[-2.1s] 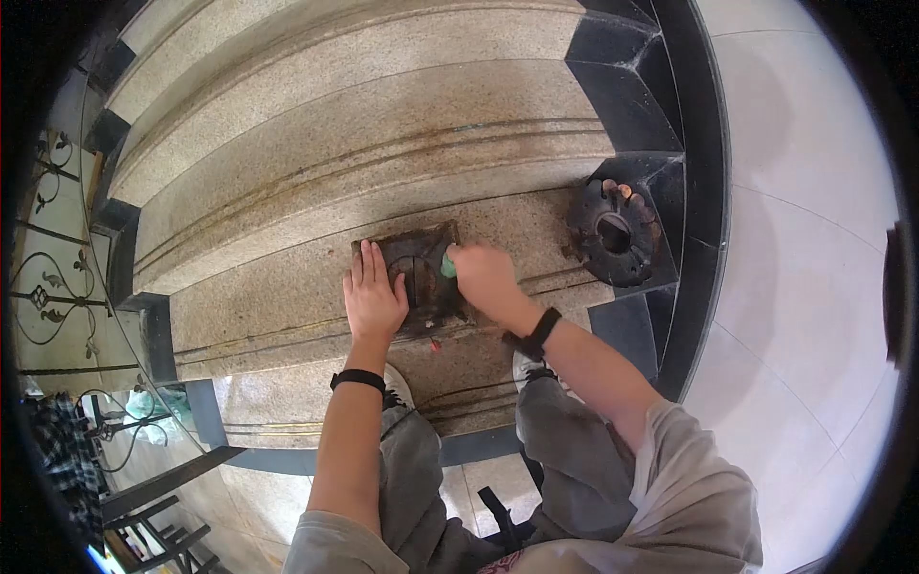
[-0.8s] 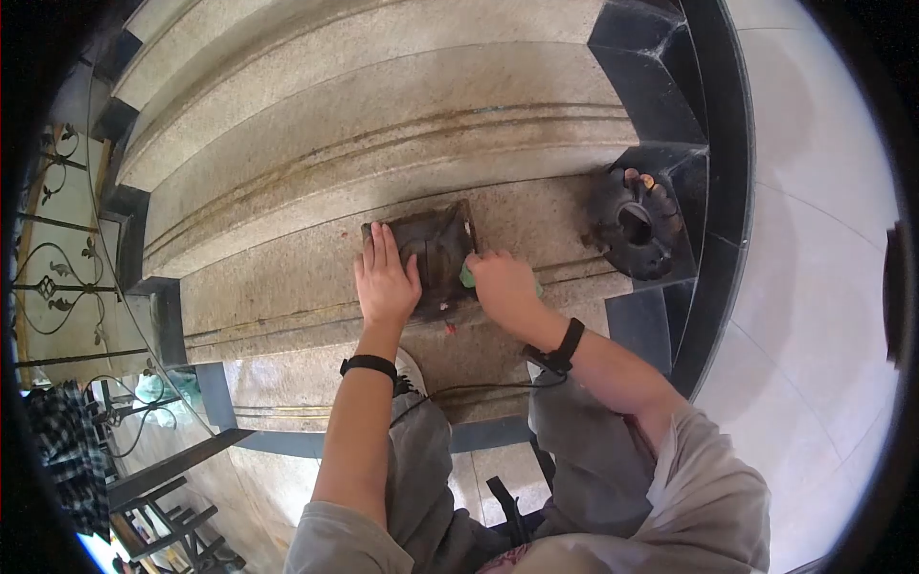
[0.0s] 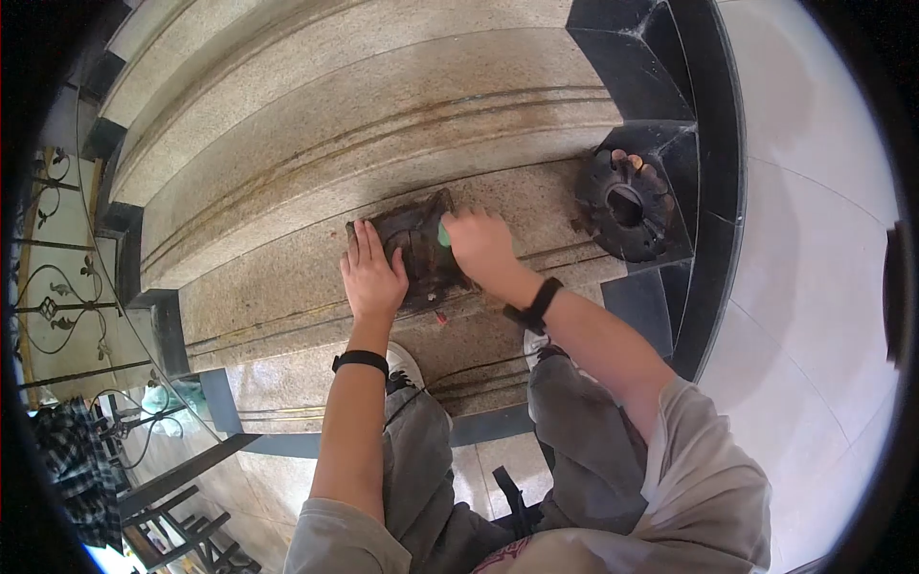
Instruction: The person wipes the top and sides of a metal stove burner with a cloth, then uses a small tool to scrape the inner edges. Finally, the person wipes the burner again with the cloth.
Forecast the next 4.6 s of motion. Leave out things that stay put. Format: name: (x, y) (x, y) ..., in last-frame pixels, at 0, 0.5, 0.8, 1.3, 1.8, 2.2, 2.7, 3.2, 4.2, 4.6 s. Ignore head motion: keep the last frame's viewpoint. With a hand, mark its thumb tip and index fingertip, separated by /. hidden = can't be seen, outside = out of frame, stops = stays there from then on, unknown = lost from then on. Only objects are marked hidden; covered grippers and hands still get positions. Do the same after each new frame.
green cloth: (444, 232) (449, 253) (439, 225) (439, 225) (442, 235) (450, 244) (446, 235) stops

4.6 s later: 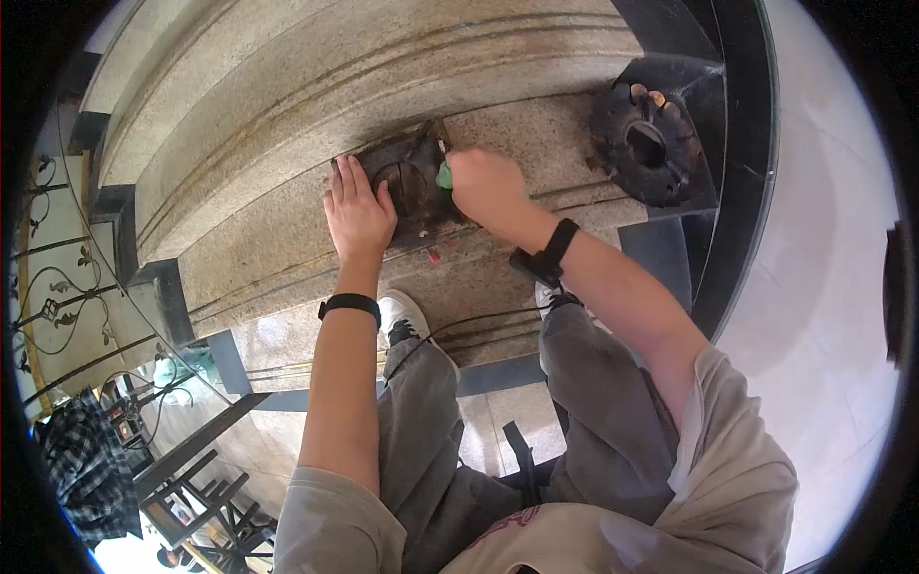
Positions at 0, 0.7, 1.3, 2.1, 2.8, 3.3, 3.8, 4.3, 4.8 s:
green cloth: (444, 175) (436, 164) (436, 157) (448, 184) (445, 185) (461, 195) (481, 237) (485, 250) (474, 227)
right hand: (461, 175)/(460, 176) (450, 166)/(452, 166) (451, 160)/(451, 159) (461, 181)/(460, 180) (460, 185)/(459, 184) (468, 193)/(461, 180) (485, 233)/(483, 218) (493, 249)/(487, 235) (487, 231)/(478, 213)

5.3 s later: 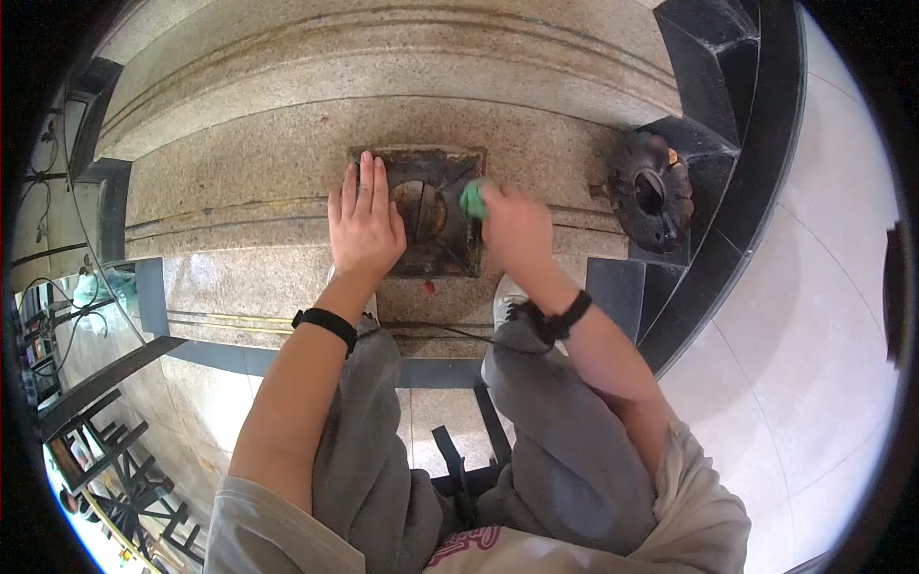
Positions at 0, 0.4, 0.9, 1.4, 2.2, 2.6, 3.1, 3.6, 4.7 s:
green cloth: (472, 199) (474, 231) (474, 235) (476, 234) (474, 205) (472, 236) (472, 212) (474, 179) (479, 175)
right hand: (493, 212)/(488, 203) (494, 239)/(489, 225) (493, 241)/(488, 231) (493, 237)/(491, 228) (489, 223)/(489, 210) (491, 249)/(487, 235) (491, 217)/(488, 202) (493, 188)/(489, 178) (495, 186)/(492, 170)

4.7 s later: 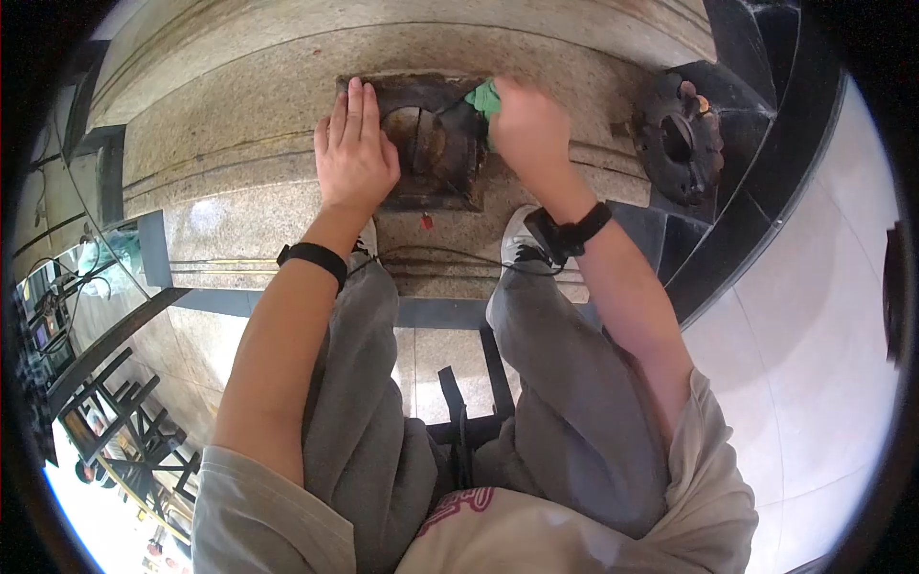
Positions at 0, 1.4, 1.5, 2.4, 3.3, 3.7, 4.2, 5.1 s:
green cloth: (484, 100) (477, 126) (477, 105) (480, 113) (478, 145) (476, 165) (474, 151) (483, 141)
right hand: (502, 112)/(498, 96) (497, 130)/(496, 123) (497, 117)/(498, 111) (500, 117)/(499, 113) (494, 153)/(492, 137) (497, 167)/(494, 154) (494, 161)/(492, 147) (494, 163)/(498, 146)

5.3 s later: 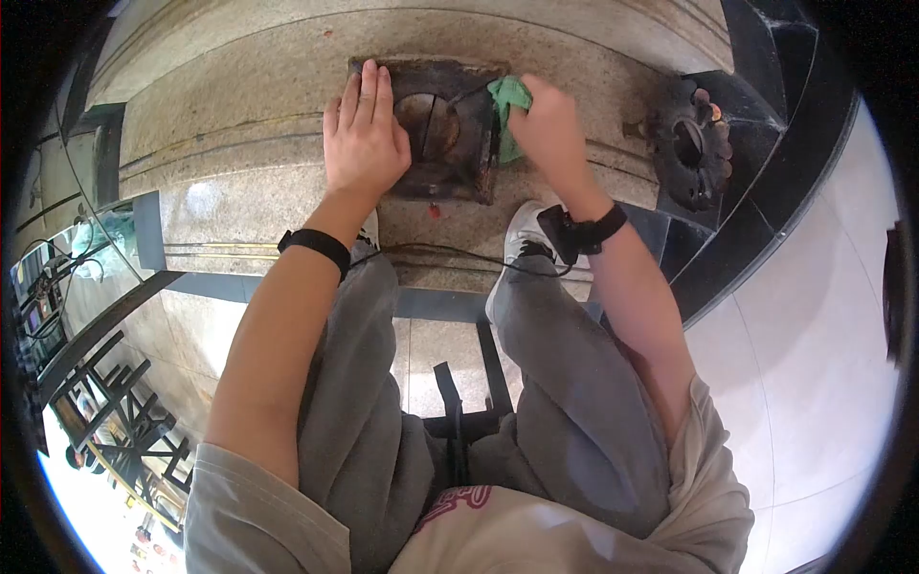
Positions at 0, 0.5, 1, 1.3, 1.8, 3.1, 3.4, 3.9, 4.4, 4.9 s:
green cloth: (508, 99) (503, 182) (506, 102) (505, 132) (501, 111) (499, 178) (500, 134) (504, 143) (498, 133) (487, 157)
right hand: (515, 111)/(522, 100) (512, 188)/(506, 163) (516, 113)/(519, 103) (518, 143)/(513, 124) (513, 128)/(514, 112) (511, 186)/(507, 162) (511, 144)/(514, 128) (511, 153)/(512, 137) (512, 149)/(511, 127) (510, 168)/(505, 147)

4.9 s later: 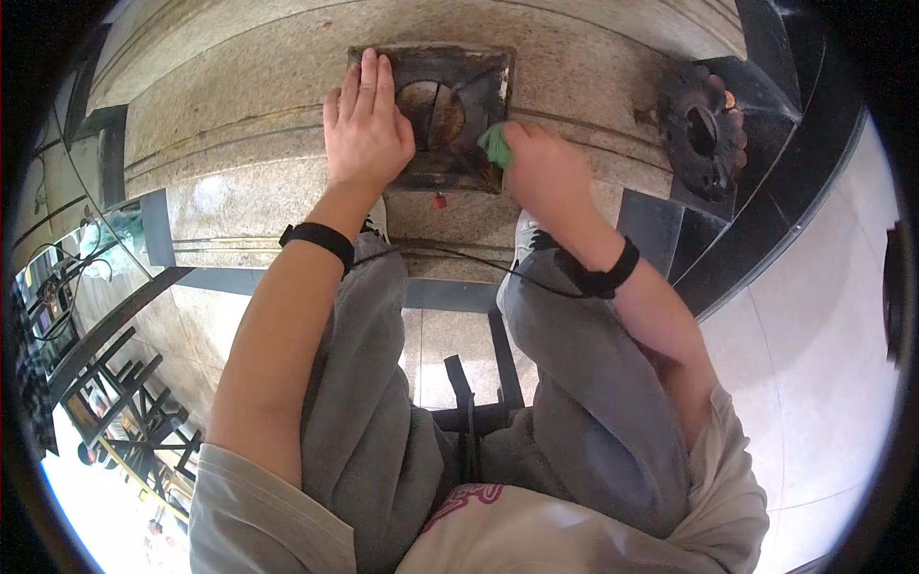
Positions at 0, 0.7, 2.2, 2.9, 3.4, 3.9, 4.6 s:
green cloth: (494, 145) (505, 113) (515, 82) (511, 157) (513, 126) (508, 135) (498, 137)
right hand: (518, 157)/(512, 135) (525, 128)/(521, 113) (529, 99)/(525, 80) (523, 166)/(516, 139) (526, 136)/(523, 115) (521, 143)/(521, 126) (509, 140)/(518, 133)

